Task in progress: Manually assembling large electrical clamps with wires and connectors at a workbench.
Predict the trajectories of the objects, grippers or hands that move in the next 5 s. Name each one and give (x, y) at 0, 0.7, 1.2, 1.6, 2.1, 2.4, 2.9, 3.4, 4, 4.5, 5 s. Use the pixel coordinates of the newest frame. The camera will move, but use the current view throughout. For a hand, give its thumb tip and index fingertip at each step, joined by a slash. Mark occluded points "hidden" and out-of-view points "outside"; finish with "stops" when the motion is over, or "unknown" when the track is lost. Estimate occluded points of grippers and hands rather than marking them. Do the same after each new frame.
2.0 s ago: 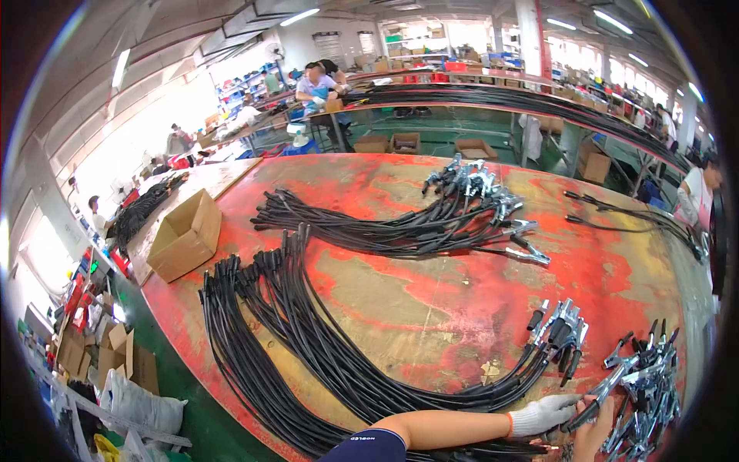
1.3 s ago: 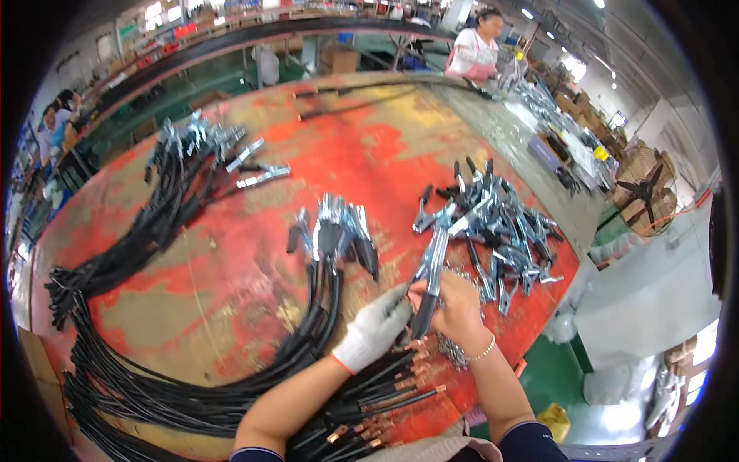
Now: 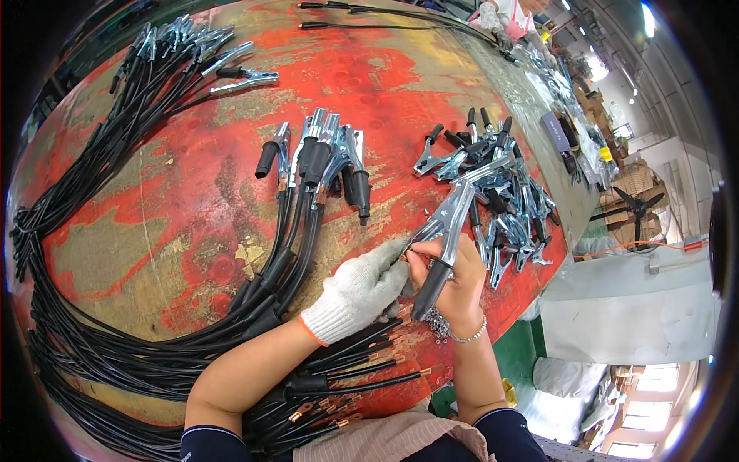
silver clamp with black grip: (448, 240) (445, 238) (443, 237) (442, 237) (446, 238) (444, 235) (444, 236) (444, 235) (436, 234) (427, 238) (459, 283)
black cable with copper lug: hidden hidden hidden hidden hidden hidden hidden hidden hidden (399, 257) (414, 283)
left hand: (403, 269)/(407, 247) (400, 267)/(405, 246) (405, 265)/(407, 248) (405, 265)/(404, 245) (407, 268)/(405, 248) (406, 266)/(403, 243) (403, 267)/(405, 243) (405, 264)/(404, 245) (401, 267)/(406, 248) (399, 269)/(411, 254) (406, 296)/(417, 266)
right hand: (412, 255)/(422, 247) (413, 254)/(420, 246) (411, 252)/(422, 245) (410, 251)/(419, 242) (414, 254)/(422, 247) (415, 248)/(422, 243) (414, 252)/(422, 244) (412, 251)/(421, 243) (409, 254)/(420, 244) (439, 278)/(444, 272) (452, 261)/(412, 246)

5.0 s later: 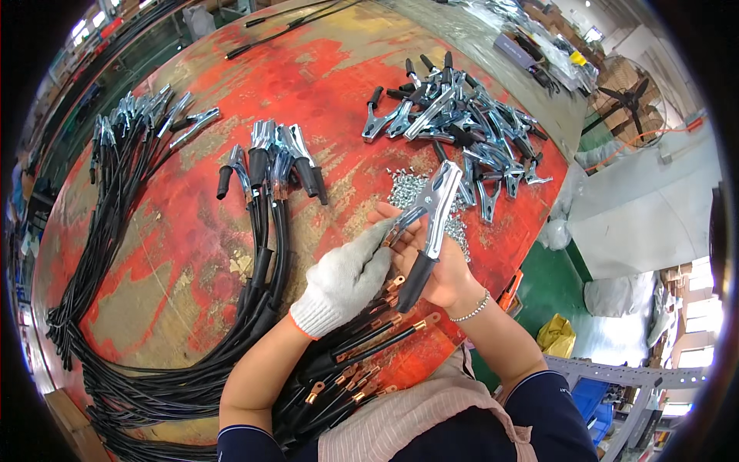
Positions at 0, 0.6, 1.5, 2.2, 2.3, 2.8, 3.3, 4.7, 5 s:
silver clamp with black grip: (433, 225) (373, 201) (361, 198) (392, 199) (393, 199) (413, 205) (445, 225) (388, 192) (402, 194)
black cable with copper lug: (387, 240) hidden hidden (367, 221) (368, 221) (379, 226) (398, 239) (371, 223) (375, 227)
left hand: (381, 255)/(386, 223) (369, 234)/(366, 229) (352, 228)/(361, 226) (364, 229)/(370, 226) (364, 228)/(371, 224) (378, 238)/(383, 244) (388, 254)/(396, 245) (363, 229)/(370, 214) (372, 237)/(374, 214)
right hand: (420, 206)/(382, 207) (552, 258)/(530, 245) (528, 290)/(533, 284) (412, 225)/(418, 222) (416, 223)/(422, 220) (418, 224)/(423, 222) (408, 216)/(405, 215) (408, 227)/(411, 220) (382, 219)/(383, 208)

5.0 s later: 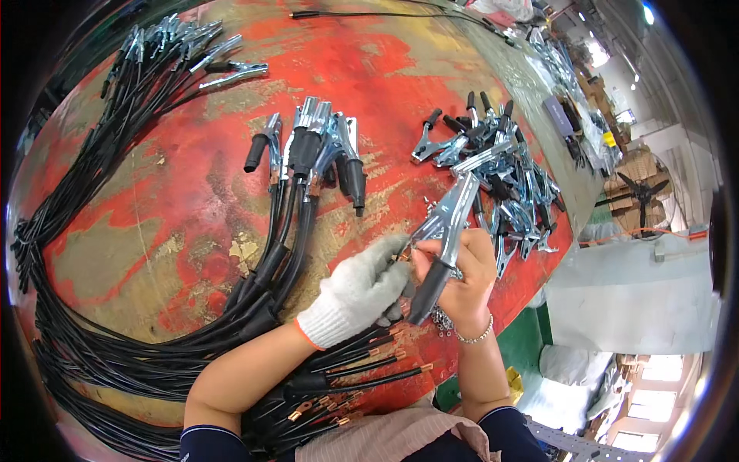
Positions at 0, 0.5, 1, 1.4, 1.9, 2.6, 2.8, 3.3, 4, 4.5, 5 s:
silver clamp with black grip: (447, 237) (447, 234) (444, 233) (444, 235) (448, 236) (333, 137) (327, 137) (335, 166) stops
silver clamp with black grip: (503, 251) (503, 251) (503, 251) (503, 251) (503, 251) (503, 251) (503, 251) (535, 259) (513, 277) (463, 296) (460, 307)
black cable with copper lug: (402, 256) (398, 254) (399, 253) (400, 253) (398, 254) (367, 256) (357, 256) (332, 258) stops
black cable with copper lug: hidden hidden hidden hidden hidden hidden hidden hidden (371, 255) (387, 290) (386, 295)
left hand: (400, 269)/(404, 242) (399, 267)/(403, 241) (396, 266)/(402, 240) (402, 265)/(402, 246) (402, 267)/(403, 243) (324, 191)/(316, 172) (318, 199)/(290, 175) (350, 294)/(340, 279) (374, 266)/(364, 278) (393, 300)/(385, 295) (398, 304)/(383, 298)
right hand: (417, 254)/(427, 245) (415, 256)/(424, 243) (413, 255)/(421, 245) (415, 261)/(422, 247) (431, 274)/(426, 253) (486, 279)/(492, 270) (489, 267)/(504, 254) (548, 264)/(542, 262) (534, 300)/(525, 276) (482, 286)/(475, 263) (484, 307)/(472, 274)

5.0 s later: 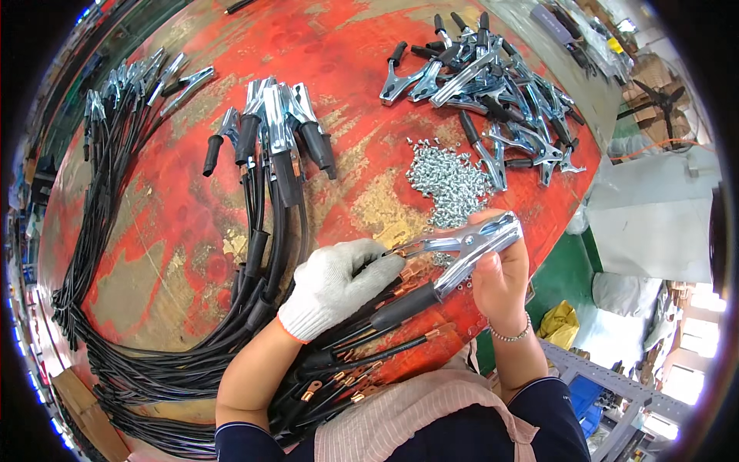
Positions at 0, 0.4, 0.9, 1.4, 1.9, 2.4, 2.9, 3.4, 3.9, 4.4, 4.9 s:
silver clamp with black grip: (458, 260) (457, 257) (400, 192) (460, 241) (462, 246) (358, 172) (379, 181) (426, 198) stops
black cable with copper lug: (381, 258) (399, 247) (370, 206) (403, 237) (405, 242) (398, 236) (390, 230) (383, 224) stops
left hand: (392, 266)/(380, 261) (396, 259)/(395, 243) (366, 217)/(374, 213) (395, 254)/(399, 241) (396, 258)/(401, 245) (352, 199)/(362, 187) (367, 214)/(383, 197) (386, 236)/(388, 208) stops
right hand: (486, 257)/(473, 216) (484, 241)/(463, 210) (416, 147)/(424, 137) (425, 220)/(426, 202) (428, 237)/(420, 232) (431, 234)/(431, 223) (432, 233)/(437, 227) (414, 229)/(418, 214) (399, 223)/(403, 208) (395, 222)/(400, 206) (409, 236)/(402, 216)

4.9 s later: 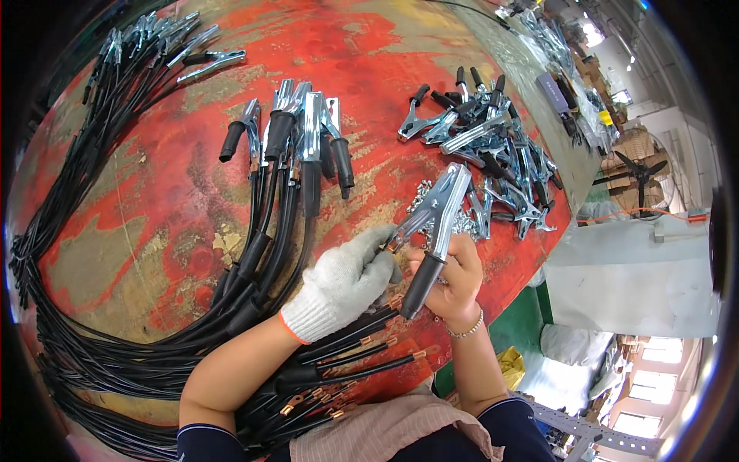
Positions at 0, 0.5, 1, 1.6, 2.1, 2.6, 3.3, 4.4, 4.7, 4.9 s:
silver clamp with black grip: (436, 231) (439, 234) (404, 204) (372, 183) stops
silver clamp with black grip: (523, 215) (523, 215) (523, 215) (558, 217) (520, 260) (477, 253) (471, 287) (462, 298) stops
black cable with copper lug: (388, 246) (389, 249) (377, 239) (369, 241) stops
black cable with copper lug: hidden hidden hidden hidden (358, 302) (363, 235) (390, 278) (395, 279) (395, 280) (401, 284)
left hand: (387, 259)/(390, 235) (387, 261)/(389, 235) (351, 246)/(345, 211) (352, 294)/(339, 280) (351, 314)/(342, 297) (368, 250)/(354, 260) (402, 293)/(381, 298) (395, 290)/(382, 295) (395, 291)/(384, 295) (395, 293)/(389, 291)
right hand: (407, 266)/(410, 246) (403, 267)/(410, 249) (516, 230)/(522, 207) (540, 230)/(557, 219) (518, 285)/(518, 266) (491, 276)/(489, 249) (487, 279)/(484, 249) (487, 302)/(479, 257) (486, 303)/(480, 258) (493, 306)/(477, 262)

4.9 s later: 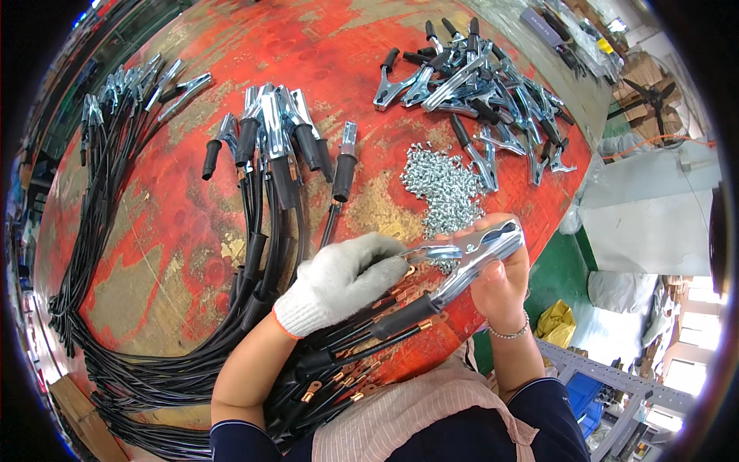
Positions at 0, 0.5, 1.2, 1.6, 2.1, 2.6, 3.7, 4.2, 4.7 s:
silver clamp with black grip: (457, 266) (387, 194) (454, 241) (458, 244) (460, 251) (359, 181) (430, 204) stops
black cable with copper lug: (401, 256) (400, 250) (398, 241) (404, 244) (394, 246) hidden (382, 226) stops
left hand: (393, 266)/(392, 265) (364, 223)/(377, 218) (397, 251)/(401, 251) (398, 255)/(404, 259) (396, 258)/(399, 236) (358, 214)/(369, 204) (380, 243)/(383, 213) (380, 244)/(383, 215) unknown
right hand: (495, 266)/(477, 218) (420, 198)/(424, 191) (425, 226)/(425, 205) (425, 226)/(421, 219) (439, 236)/(425, 245) (440, 242)/(440, 234) (400, 228)/(402, 213) (395, 228)/(396, 216) (393, 226)/(393, 215)

